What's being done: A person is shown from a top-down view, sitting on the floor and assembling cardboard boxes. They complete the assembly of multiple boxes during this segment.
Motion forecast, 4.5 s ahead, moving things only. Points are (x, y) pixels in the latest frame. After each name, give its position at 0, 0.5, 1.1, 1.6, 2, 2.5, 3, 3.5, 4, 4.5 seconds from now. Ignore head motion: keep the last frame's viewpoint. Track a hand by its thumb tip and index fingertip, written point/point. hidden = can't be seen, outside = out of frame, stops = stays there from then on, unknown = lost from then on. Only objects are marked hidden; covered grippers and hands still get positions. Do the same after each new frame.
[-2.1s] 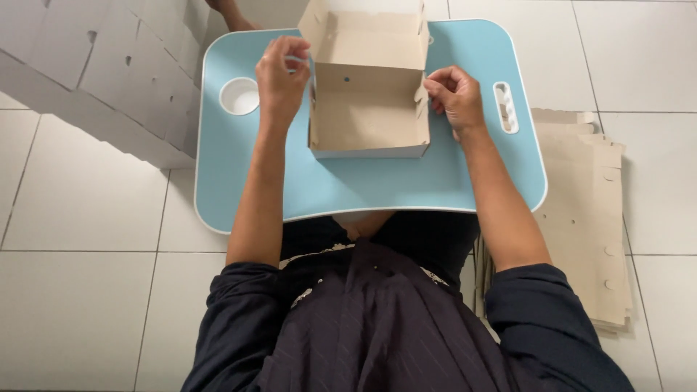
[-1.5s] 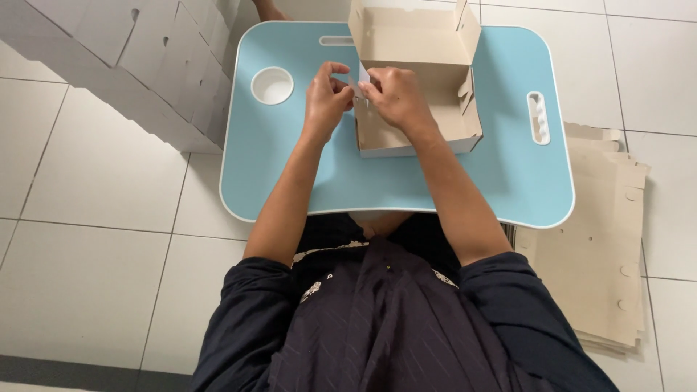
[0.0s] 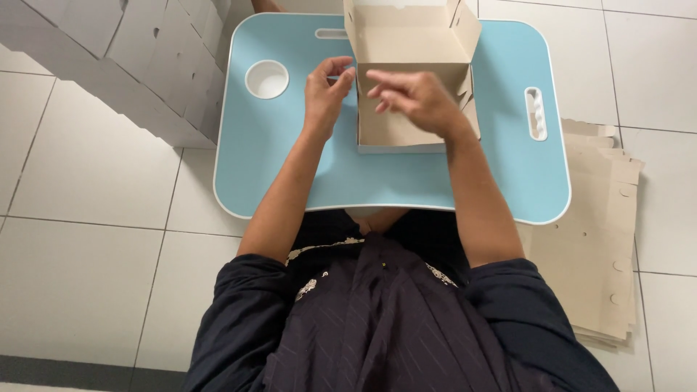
white cardboard box with hinged lid: (414, 78) (409, 77) (404, 61) (412, 53) (386, 55) (392, 44) (390, 43) (382, 41) stops
left hand: (350, 71)/(352, 62) (354, 33)/(358, 24) (354, 57)/(368, 49) (386, 47)/(389, 41) (484, 27)/(470, 14) (413, 10)/(443, 1) (425, 58)/(433, 64) (419, 71)/(429, 69) (424, 70)/(422, 77) (421, 71)/(419, 75)
right hand: (393, 93)/(373, 73) (489, 35)/(467, 29) (450, 60)/(478, 35) (442, 61)/(493, 25) (451, 51)/(451, 44) (454, 72)/(453, 40) (459, 69)/(448, 58) (450, 67)/(447, 78) (442, 68)/(452, 86) (438, 70)/(447, 90)

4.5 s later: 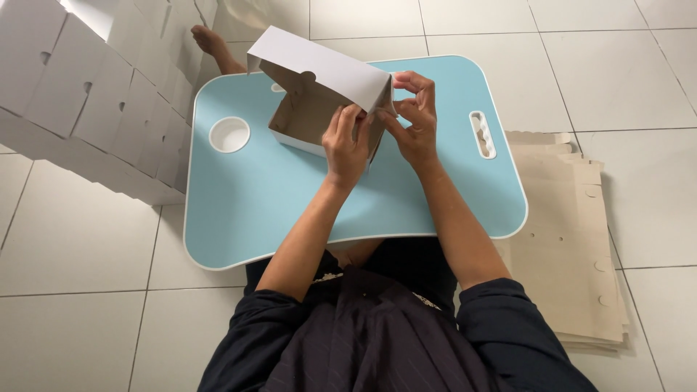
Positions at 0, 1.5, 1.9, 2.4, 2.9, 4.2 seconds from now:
white cardboard box with hinged lid: (323, 94) (317, 109) (320, 110) (338, 105) (362, 102) (360, 100)
left hand: (365, 111)/(363, 115) (365, 112)/(369, 114) (369, 115)/(374, 115) (338, 124)/(340, 115) (324, 100)/(296, 90) (317, 110)/(313, 107)
right hand: (379, 109)/(392, 124) (378, 115)/(382, 113) (379, 113)/(382, 114) (390, 106)/(410, 104) (423, 90)/(430, 87) (327, 109)/(335, 112)

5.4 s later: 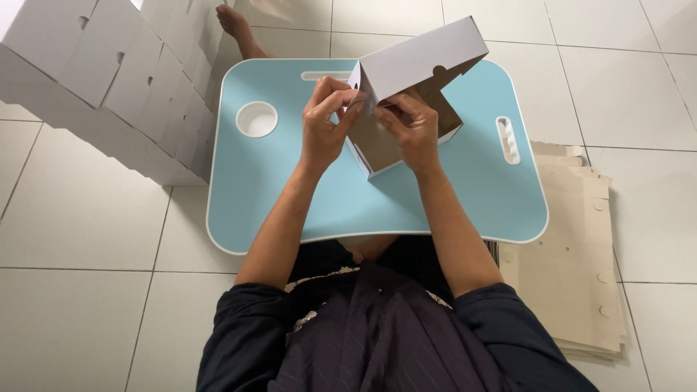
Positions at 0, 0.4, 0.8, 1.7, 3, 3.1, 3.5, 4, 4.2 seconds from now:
white cardboard box with hinged lid: (414, 95) (415, 96) (414, 96) (384, 108) (378, 97) (377, 99) (376, 115) stops
left hand: (362, 100)/(365, 96) (363, 100)/(365, 96) (367, 106)/(349, 101) (317, 90)/(319, 101) (310, 97)/(319, 77) (307, 99)/(321, 85) (320, 108)/(329, 81) (292, 113)/(321, 67) (295, 94)/(296, 51)
right hand: (375, 109)/(376, 107) (372, 109)/(374, 106) (375, 107)/(373, 101) (432, 134)/(431, 131) (441, 88)/(425, 81) (438, 87)/(429, 87) (427, 105)/(422, 80) (440, 105)/(426, 75) (438, 94)/(439, 65)

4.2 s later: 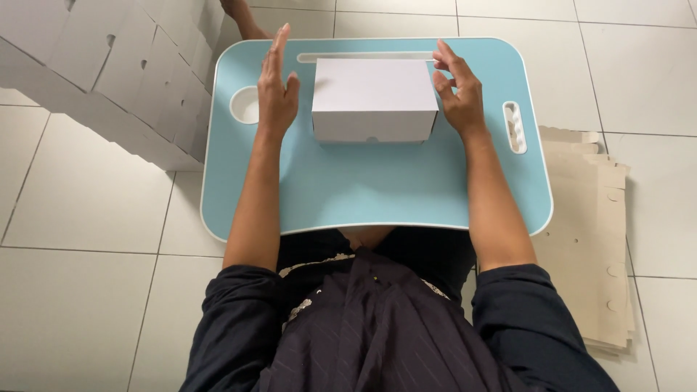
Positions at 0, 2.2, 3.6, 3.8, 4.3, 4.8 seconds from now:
right hand: (437, 73)/(439, 42) (428, 64)/(421, 57) (481, 205)/(487, 187) (479, 213)/(486, 196) (479, 216)/(489, 201) (497, 206)/(509, 194)

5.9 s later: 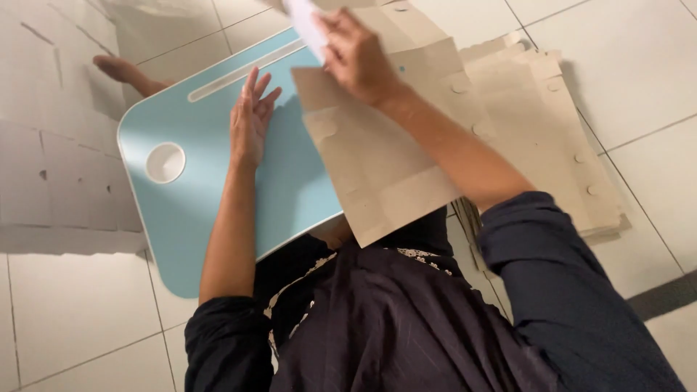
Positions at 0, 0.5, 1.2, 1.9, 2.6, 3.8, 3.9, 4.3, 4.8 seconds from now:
flat die-cut cardboard box blank: (381, 114) (287, 124) (289, 116) (287, 139) (298, 133) (296, 133) (295, 133) (295, 150) (279, 136)
left hand: (248, 90)/(258, 70) (228, 117)/(218, 89) (336, 248)/(327, 192) (302, 238)/(297, 221) (359, 236)/(345, 196) (328, 249)/(308, 200) (336, 244)/(322, 195) (292, 250)/(294, 223) (238, 165)/(207, 141)
right hand: (329, 48)/(318, 18) (305, 122)/(293, 95) (330, 115)/(325, 95) (410, 202)/(398, 187) (392, 173)/(394, 149) (353, 233)/(364, 177) (340, 239)/(340, 188) (404, 211)/(392, 181) (379, 94)/(379, 84)

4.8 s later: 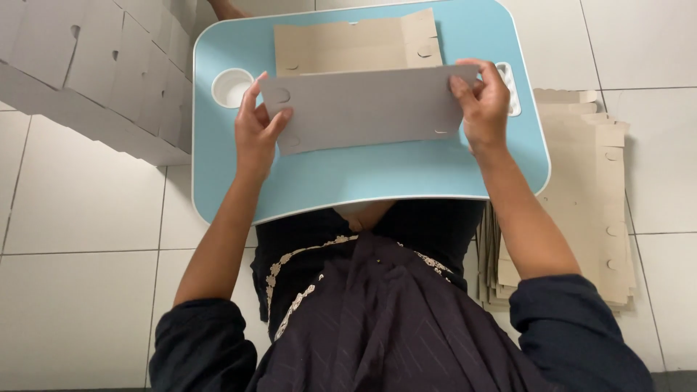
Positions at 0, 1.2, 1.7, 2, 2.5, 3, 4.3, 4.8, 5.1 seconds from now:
left hand: (288, 110)/(264, 77) (387, 129)/(381, 84) (371, 109)/(356, 77) (338, 85)/(338, 66) (360, 84)/(350, 53) (334, 72)/(307, 43) (368, 81)/(366, 52) stops
right hand: (453, 81)/(456, 69) (368, 18)/(364, 9) (375, 61)/(368, 59) (372, 63)/(368, 66) (394, 58)/(401, 37) (405, 56)/(415, 32) (381, 78)/(382, 52) (377, 82)/(378, 52) (390, 60)/(399, 34)

